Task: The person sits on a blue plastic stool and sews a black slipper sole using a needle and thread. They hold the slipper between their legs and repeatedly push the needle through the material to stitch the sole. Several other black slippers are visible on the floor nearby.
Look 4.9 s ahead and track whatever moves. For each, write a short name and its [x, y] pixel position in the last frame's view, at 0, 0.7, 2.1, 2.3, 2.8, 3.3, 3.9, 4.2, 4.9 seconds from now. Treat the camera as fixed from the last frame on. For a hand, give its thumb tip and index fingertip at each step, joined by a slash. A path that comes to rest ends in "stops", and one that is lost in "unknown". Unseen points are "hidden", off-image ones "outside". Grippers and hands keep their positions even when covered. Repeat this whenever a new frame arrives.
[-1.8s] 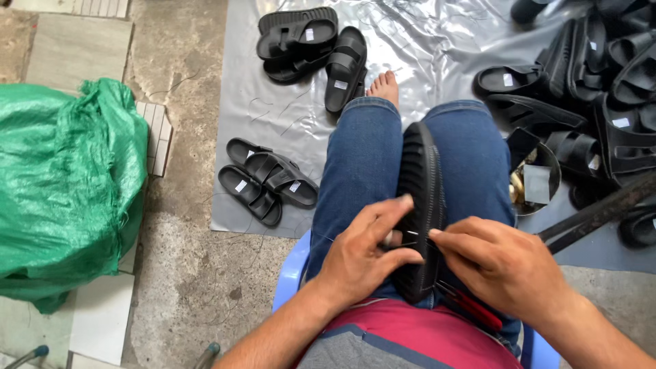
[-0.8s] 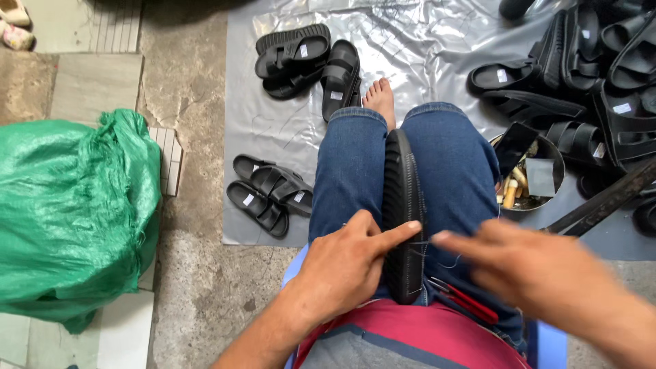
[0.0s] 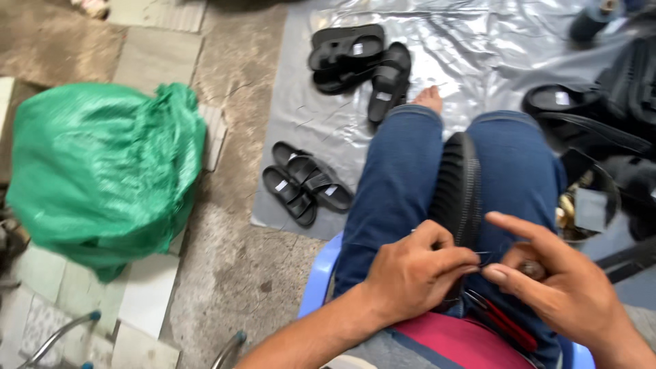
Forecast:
stitching awl needle: [518, 268] [495, 283] [495, 272] [479, 246] [462, 249] [461, 246] [460, 242] [460, 240] [463, 246]
thin white thread: [482, 259] [457, 267] [444, 250] [416, 246] [459, 254] hidden hidden hidden [445, 241]
left hand: [471, 270]/[474, 256] [442, 281]/[442, 276] [387, 229]/[402, 236] [348, 196]/[344, 179] [439, 269]/[450, 215] [447, 266]/[454, 215] [451, 264]/[454, 215] [448, 266]/[440, 214] [432, 245]/[438, 230]
right hand: [493, 271]/[491, 216] [463, 284]/[467, 293] [475, 283]/[474, 269] [502, 273]/[474, 234] [498, 268]/[461, 244] [492, 275]/[465, 240] [476, 251]/[465, 237] [479, 258]/[469, 242] [475, 266]/[465, 242]

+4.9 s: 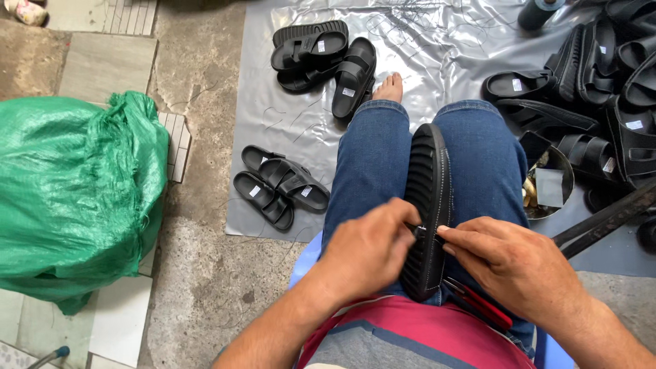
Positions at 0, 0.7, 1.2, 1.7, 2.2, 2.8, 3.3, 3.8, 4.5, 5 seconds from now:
stitching awl needle: [438, 235] [522, 254] [459, 254] [534, 246] [478, 247] [454, 229] [441, 233] [438, 229] stops
thin white thread: [420, 232] [470, 246] [438, 245] [451, 238] [434, 236] [391, 234] [419, 233] hidden hidden [408, 242]
left hand: [407, 238]/[412, 222] [450, 246]/[456, 236] [429, 268]/[435, 259] [401, 248]/[408, 222] [411, 273]/[422, 226] [328, 186]/[325, 194] [421, 248]/[426, 195] [424, 247]/[429, 197] [430, 244]/[431, 196] [380, 255]/[382, 257]
right hand: [451, 253]/[439, 230] [487, 267]/[477, 211] [446, 257]/[450, 252] [530, 225]/[531, 203] [453, 241]/[446, 232] [483, 252]/[451, 223] [477, 245]/[439, 225] [466, 253]/[441, 224] [454, 233]/[443, 220] [456, 243]/[444, 224]

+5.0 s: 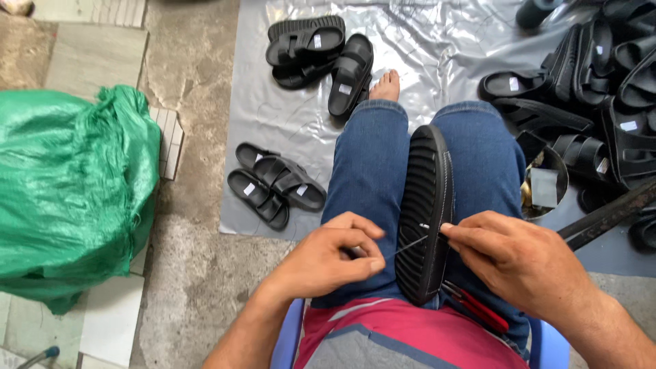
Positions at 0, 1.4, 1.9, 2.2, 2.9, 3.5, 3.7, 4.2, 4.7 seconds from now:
stitching awl needle: [438, 230] [483, 248] [472, 245] [467, 243] [478, 240] [445, 226] [443, 226] [442, 227] [434, 220]
thin white thread: [408, 246] [440, 237] [447, 247] [439, 251] [448, 250] [433, 230] [433, 230] hidden hidden
left hand: [380, 259]/[381, 260] [432, 235]/[433, 233] [417, 272]/[426, 266] [397, 245]/[407, 223] [404, 240]/[428, 217] [407, 230]/[406, 183] [415, 243]/[415, 185] [432, 247]/[435, 189] [429, 243]/[426, 184]
right hand: [457, 246]/[444, 227] [459, 238]/[453, 248] [576, 198]/[573, 196] [461, 249]/[459, 222] [453, 231]/[448, 221] [480, 240]/[443, 220] [475, 243]/[440, 221] [470, 239]/[445, 221] [449, 230]/[445, 217]

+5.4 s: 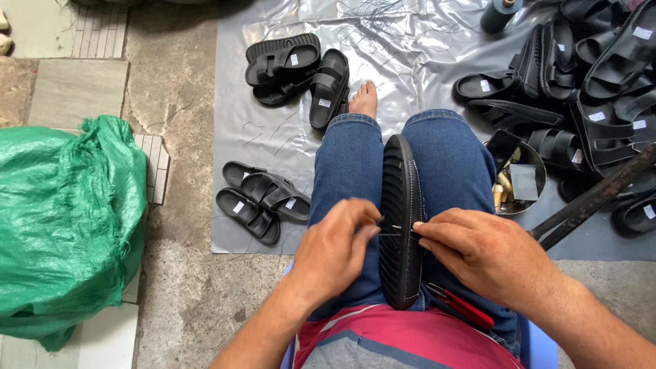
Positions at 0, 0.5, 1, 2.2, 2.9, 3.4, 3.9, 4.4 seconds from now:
stitching awl needle: [412, 232] [439, 234] [467, 236] [445, 225] [464, 237] [421, 226] [415, 226] [408, 226]
thin white thread: [393, 235] [445, 240] [425, 233] [425, 248] [382, 235] [419, 232] hidden hidden
left hand: [376, 236]/[382, 226] [391, 248]/[420, 215] [417, 236]/[420, 231] [352, 300]/[379, 299] [313, 201]/[326, 200] [404, 246]/[402, 194] [407, 245]/[408, 197] [398, 245]/[396, 198]
right hand: [423, 246]/[414, 229] [492, 245]/[453, 209] [438, 243]/[429, 228] [421, 228]/[422, 219] [461, 248]/[437, 213] [453, 239]/[418, 221] [448, 248]/[421, 221] [427, 233]/[411, 223]

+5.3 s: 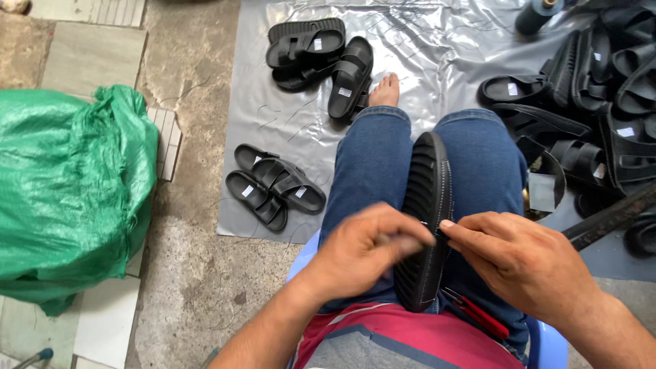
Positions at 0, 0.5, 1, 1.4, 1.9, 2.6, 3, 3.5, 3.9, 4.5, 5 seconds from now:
stitching awl needle: [437, 227] [471, 239] [508, 253] [458, 251] [469, 240] [477, 233] [456, 226] [445, 224] [442, 222] [438, 219] [438, 220]
thin white thread: hidden [460, 243] [469, 240] [441, 250] [445, 249] [449, 249] [398, 229] [444, 231] [439, 231] [431, 233] [424, 234]
left hand: [412, 245]/[421, 236] [414, 242]/[448, 210] [442, 240]/[448, 236] [428, 264]/[431, 262] [399, 245]/[415, 211] [407, 240]/[428, 218] [337, 190]/[334, 172] [424, 242]/[431, 189] [431, 241]/[436, 191] [425, 239]/[416, 196] [407, 257]/[408, 254]
right hand: [462, 247]/[444, 225] [506, 260]/[466, 219] [477, 267]/[463, 215] [446, 259]/[449, 257] [476, 250]/[477, 215] [453, 228]/[450, 221] [490, 246]/[455, 221] [484, 240]/[443, 219] [470, 241]/[446, 218] [464, 236]/[449, 219] [464, 246]/[447, 221]

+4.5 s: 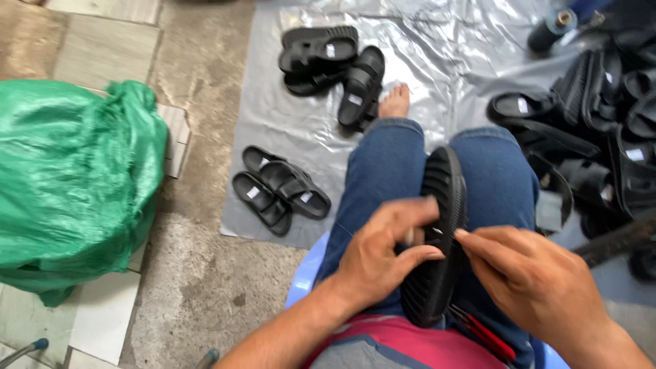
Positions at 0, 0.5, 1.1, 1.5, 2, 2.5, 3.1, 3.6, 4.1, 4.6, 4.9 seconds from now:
stitching awl needle: [449, 235] [448, 235] [496, 254] [538, 270] [499, 261] [476, 247] [495, 252] [461, 234] [456, 234] [460, 235] [462, 236]
thin white thread: [445, 249] [438, 250] [466, 249] [485, 248] [460, 257] [464, 259] [470, 261] [440, 235] [463, 242] stops
left hand: [436, 254]/[429, 210] [419, 273]/[420, 270] [423, 249]/[472, 218] [466, 249]/[469, 238] [438, 274]/[444, 266] [417, 256]/[426, 253] [422, 246]/[443, 225] [356, 195]/[353, 219] [410, 236]/[411, 182] [447, 253]/[453, 197] [445, 256]/[452, 200]
right hand: [474, 253]/[460, 235] [474, 263]/[458, 236] [486, 278]/[459, 236] [504, 276]/[485, 220] [476, 265]/[474, 267] [474, 251]/[475, 243] [474, 242]/[465, 228] [496, 253]/[460, 228] [493, 251]/[453, 228] [489, 253]/[462, 226] [485, 248]/[464, 232]

